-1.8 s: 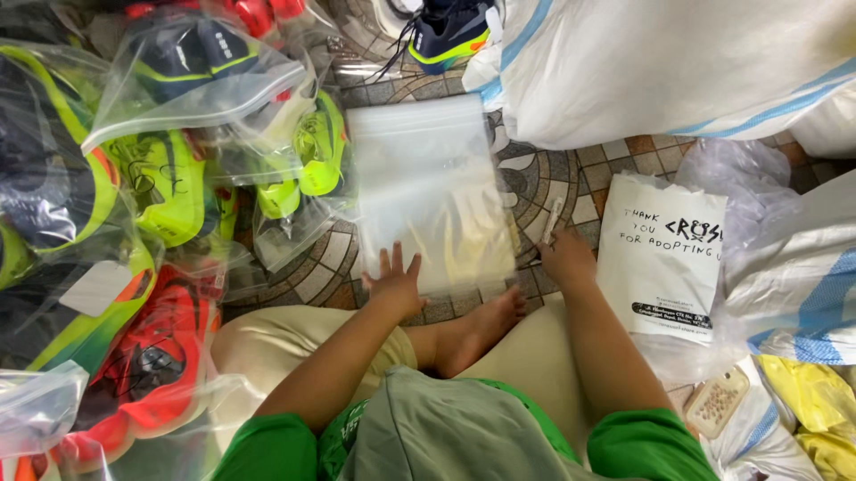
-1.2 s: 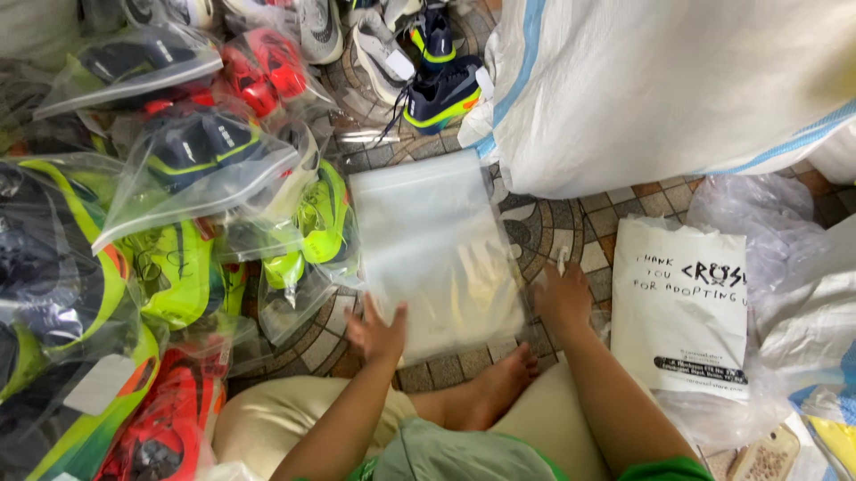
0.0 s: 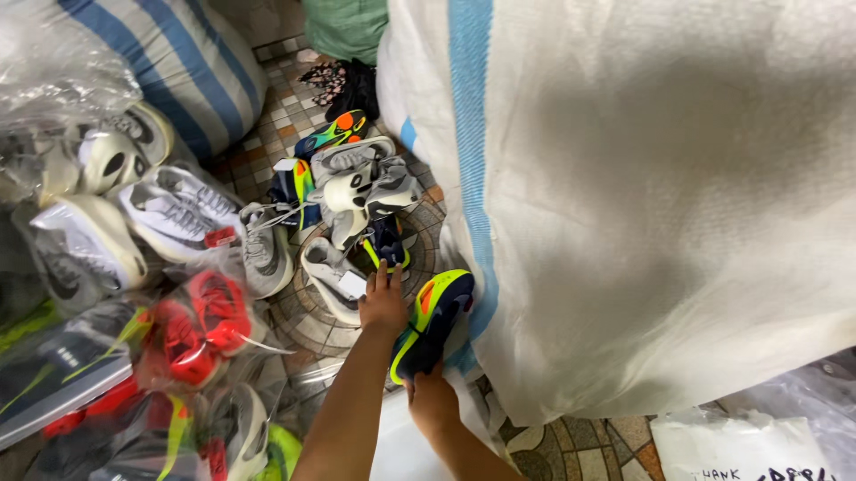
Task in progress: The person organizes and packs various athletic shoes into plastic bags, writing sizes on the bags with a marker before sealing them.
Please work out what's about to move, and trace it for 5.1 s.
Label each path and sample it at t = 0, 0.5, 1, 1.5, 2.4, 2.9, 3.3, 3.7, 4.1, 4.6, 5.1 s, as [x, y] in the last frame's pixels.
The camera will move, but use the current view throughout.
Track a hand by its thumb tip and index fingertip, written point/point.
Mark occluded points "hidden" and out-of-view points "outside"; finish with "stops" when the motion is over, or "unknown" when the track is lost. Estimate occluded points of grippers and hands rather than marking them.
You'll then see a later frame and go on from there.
navy and neon running shoe: [431, 325] [435, 329] [435, 335] [436, 331] outside outside outside outside stops
navy and neon running shoe: [385, 243] [385, 243] [386, 243] [408, 260] outside outside outside stops
left hand: [402, 310]/[399, 267] [399, 312]/[395, 254] [401, 281]/[384, 256] [409, 285]/[401, 291] outside outside outside outside outside outside outside
right hand: [403, 382]/[415, 390] [408, 388]/[421, 397] [409, 394]/[424, 397] [413, 387]/[422, 395] outside outside outside outside outside outside outside

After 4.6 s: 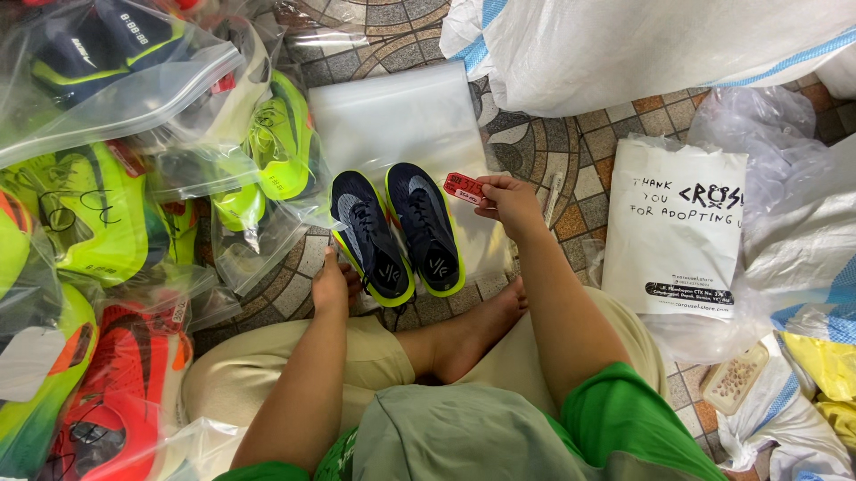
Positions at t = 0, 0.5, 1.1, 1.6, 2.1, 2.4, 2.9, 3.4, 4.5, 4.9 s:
navy and neon running shoe: [423, 228] [423, 228] [423, 228] [427, 209] [604, 264] [693, 207] [681, 233] stops
navy and neon running shoe: [370, 238] [370, 238] [370, 238] [377, 230] [573, 184] [626, 180] [620, 193] stops
white marker pen: [552, 199] [552, 199] [552, 199] [552, 199] [552, 199] [552, 199] [552, 199] [546, 192] [570, 136] [473, 146]
black marker cap: [543, 237] [543, 237] [543, 237] [543, 237] [543, 237] [543, 237] [543, 237] [524, 228] [421, 292] [393, 237]
left hand: [325, 252]/[345, 275] [330, 250]/[350, 270] [332, 248]/[352, 268] [346, 244]/[362, 263] [354, 251]/[357, 268] [355, 255]/[356, 272] [357, 256]/[358, 268] [385, 253]/[380, 264] [418, 265]/[413, 318] [410, 265]/[394, 245]
right hand: [479, 187]/[474, 182] [483, 186]/[476, 179] [432, 256]/[423, 234] [412, 289]/[409, 271] [592, 271]/[603, 248] [649, 252]/[641, 241] [561, 202]/[584, 211] [529, 207]/[545, 215] [561, 125]/[556, 149] [437, 153]/[444, 153]

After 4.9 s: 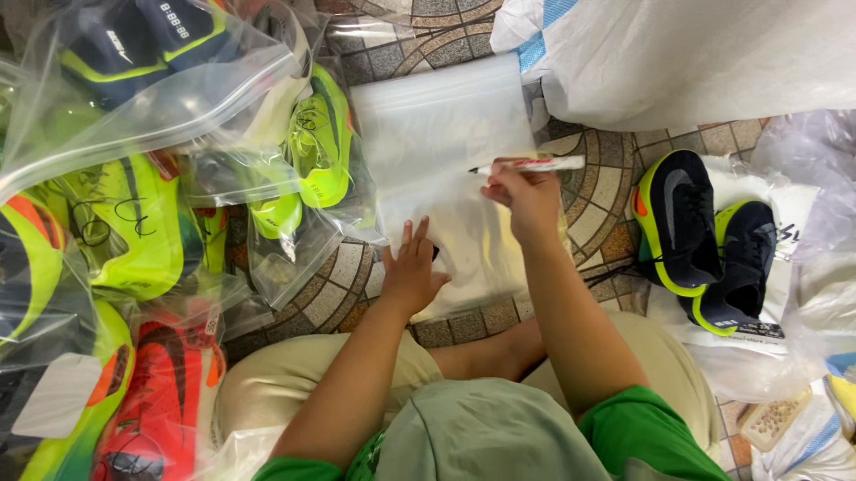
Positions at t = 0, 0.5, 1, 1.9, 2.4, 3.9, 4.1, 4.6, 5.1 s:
white marker pen: [531, 166] [461, 211] [471, 226] [491, 215] [503, 216] [492, 226] [523, 259] [538, 286] [589, 233]
black marker cap: [433, 253] [432, 253] [432, 253] [431, 253] [432, 254] [473, 274] [495, 300] [502, 328] hidden
left hand: [449, 283]/[433, 260] [450, 287]/[426, 260] [450, 288]/[426, 261] [448, 288]/[427, 261] [449, 287]/[427, 262] [486, 287]/[475, 292] [501, 312]/[493, 334] [516, 338]/[506, 362] [539, 340]/[524, 314]
right hand: [494, 173]/[500, 172] [438, 209]/[442, 199] [448, 221]/[452, 218] [475, 209]/[475, 206] [484, 207]/[485, 204] [465, 251]/[482, 266] [492, 278]/[499, 298] [502, 321]/[518, 337] [574, 271]/[589, 280]

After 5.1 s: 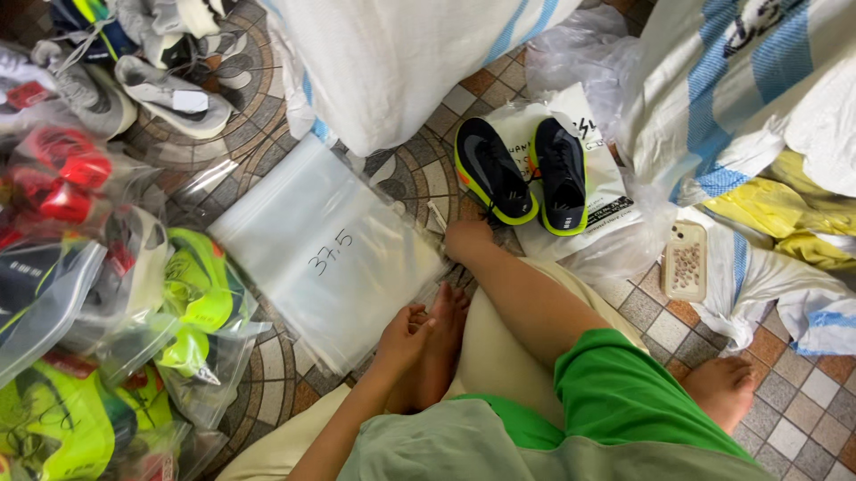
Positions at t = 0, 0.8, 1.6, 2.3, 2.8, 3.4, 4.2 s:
navy and neon running shoe: [560, 174] [562, 168] [553, 176] [432, 202] [405, 232] [398, 243] [398, 243]
navy and neon running shoe: [494, 170] [496, 168] [511, 181] [387, 222] [363, 278] [337, 288] [337, 288]
clear zip bag: [328, 251] [328, 251] [336, 247] [291, 300] outside [338, 383] [350, 289]
left hand: [439, 322]/[426, 309] [518, 221]/[519, 214] [346, 307]/[294, 316] [266, 335]/[266, 339] outside [219, 450]/[223, 468] [345, 291]/[345, 291]
right hand: [444, 252]/[461, 252] [533, 230]/[524, 198] [505, 210]/[542, 200] [398, 269]/[432, 257] [404, 318]/[415, 286] [364, 309]/[376, 328] [358, 293]/[357, 285]

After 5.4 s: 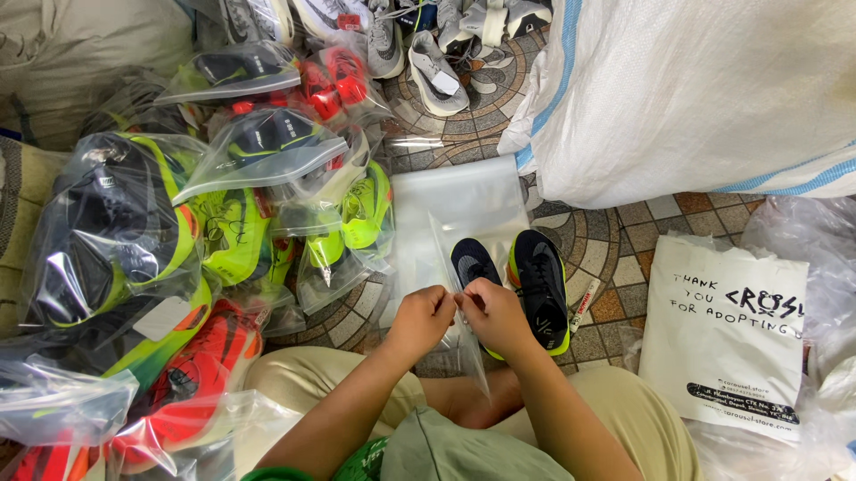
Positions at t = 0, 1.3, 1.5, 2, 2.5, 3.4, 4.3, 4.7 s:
navy and neon running shoe: [539, 290] [539, 290] [539, 290] [539, 290] [541, 280] [638, 259] [547, 300] [489, 284]
navy and neon running shoe: [476, 274] [476, 274] [476, 274] [476, 274] [480, 291] [610, 326] [507, 351] [407, 303]
clear zip bag: [455, 301] [473, 220] [445, 241] [429, 255] [398, 246] [433, 252] [430, 294] [429, 256]
left hand: [453, 300]/[450, 321] [393, 273]/[410, 255] [373, 282]/[383, 240] [359, 268]/[363, 232] [344, 276]/[341, 236] [378, 262]/[393, 217] [380, 328]/[423, 287] [453, 333]/[487, 297]
right hand: [466, 301]/[466, 311] [508, 277]/[550, 247] [479, 307]/[506, 265] [498, 302]/[518, 317] [493, 354]/[510, 325] [729, 334]/[745, 398] [609, 335]/[624, 384] [494, 363]/[513, 389]

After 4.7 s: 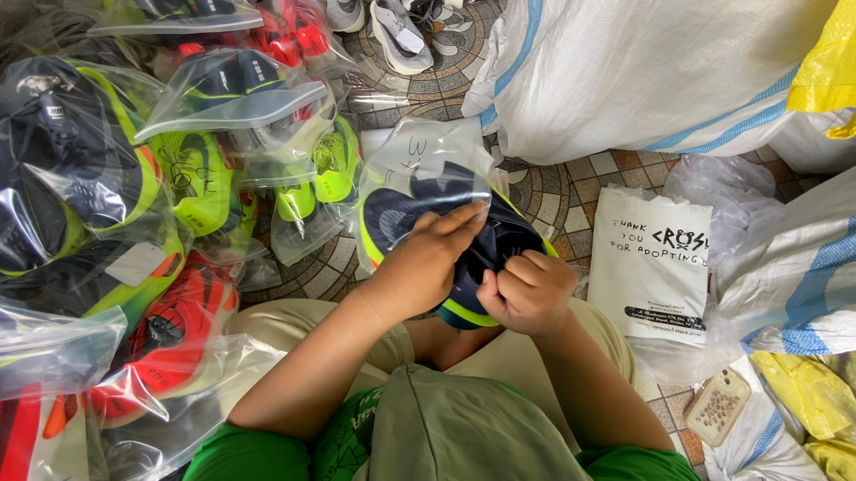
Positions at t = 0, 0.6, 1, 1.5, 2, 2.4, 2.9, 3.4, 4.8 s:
navy and neon running shoe: [481, 214] [429, 188] [424, 197] [438, 215] [464, 184] [454, 197] [462, 209] stops
navy and neon running shoe: [408, 234] [367, 232] [366, 230] [390, 241] [424, 202] [412, 210] [419, 221] stops
clear zip bag: [428, 187] [396, 195] [393, 209] [421, 226] [454, 223] [439, 220] [446, 229] [443, 229] [451, 231]
left hand: [452, 257]/[483, 223] [451, 222]/[458, 230] [473, 247]/[477, 249] [485, 284]/[484, 277] [483, 308]/[480, 307] [436, 302]/[425, 310] [440, 303]/[429, 309] [442, 310]/[430, 317] [418, 271]/[414, 291]
right hand: [495, 275]/[509, 298] [433, 274]/[441, 273] [414, 259]/[419, 259] [435, 249]/[446, 265] [472, 210]/[472, 216] [429, 216]/[449, 220] [469, 300]/[478, 281] [430, 296]/[444, 304] [526, 264]/[532, 285]

